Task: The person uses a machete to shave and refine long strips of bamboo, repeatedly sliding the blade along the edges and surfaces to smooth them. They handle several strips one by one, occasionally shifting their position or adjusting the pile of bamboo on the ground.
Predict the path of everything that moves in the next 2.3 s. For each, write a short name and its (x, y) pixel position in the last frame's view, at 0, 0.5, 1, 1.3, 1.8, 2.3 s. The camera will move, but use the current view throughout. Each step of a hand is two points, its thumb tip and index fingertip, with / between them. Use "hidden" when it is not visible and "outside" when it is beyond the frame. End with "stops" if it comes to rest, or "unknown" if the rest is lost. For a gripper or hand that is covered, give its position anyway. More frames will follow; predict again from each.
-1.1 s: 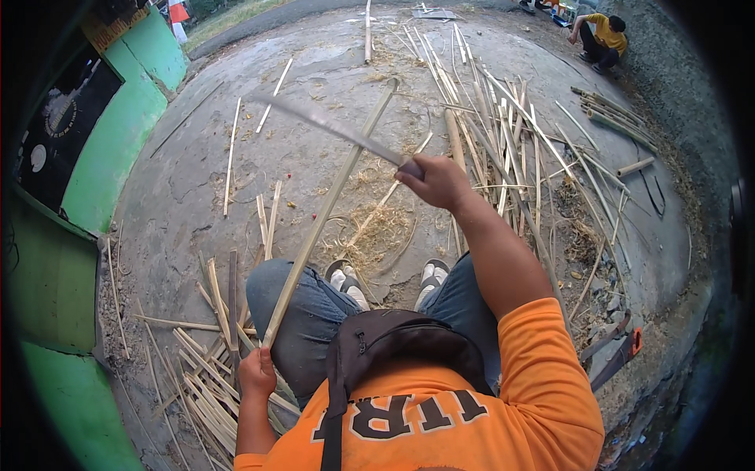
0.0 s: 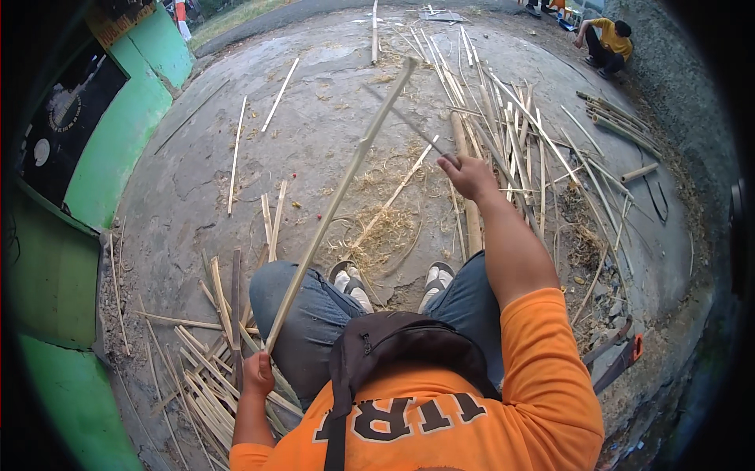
machete: (418, 130) (427, 118) (483, 99) (487, 91) (506, 79) (503, 86)
long bamboo strip: (329, 213) (321, 211) (328, 217) (334, 225) (342, 228) (332, 228)
left hand: (269, 346)/(269, 359) (277, 356)/(270, 362) (273, 356)/(263, 365) (267, 356)/(256, 363) (249, 357)/(234, 360) (236, 362)/(220, 364)
right hand: (440, 158)/(454, 166) (441, 146)/(454, 167) (488, 122)/(478, 148) (476, 117)/(473, 136) (475, 102)/(475, 112) (470, 104)/(469, 113)

